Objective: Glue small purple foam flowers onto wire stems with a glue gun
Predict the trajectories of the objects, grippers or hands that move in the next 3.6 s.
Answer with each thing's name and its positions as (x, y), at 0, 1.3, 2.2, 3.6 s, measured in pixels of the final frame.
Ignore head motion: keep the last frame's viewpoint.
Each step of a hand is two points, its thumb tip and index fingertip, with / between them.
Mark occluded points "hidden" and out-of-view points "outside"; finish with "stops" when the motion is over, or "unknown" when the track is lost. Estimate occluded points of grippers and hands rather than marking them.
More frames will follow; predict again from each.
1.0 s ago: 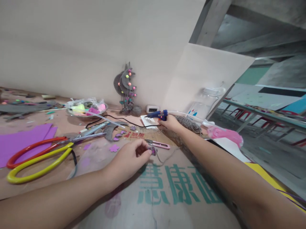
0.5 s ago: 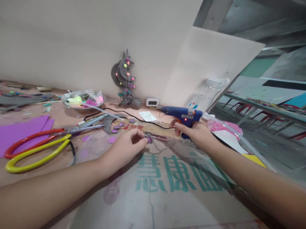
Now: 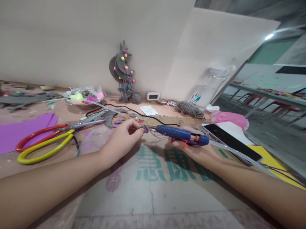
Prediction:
blue hot glue gun: (183, 135) (178, 136) (179, 136) (162, 103)
right hand: (172, 141)/(173, 140) (169, 141)/(174, 142) (168, 141)/(173, 140) (165, 110)/(168, 107)

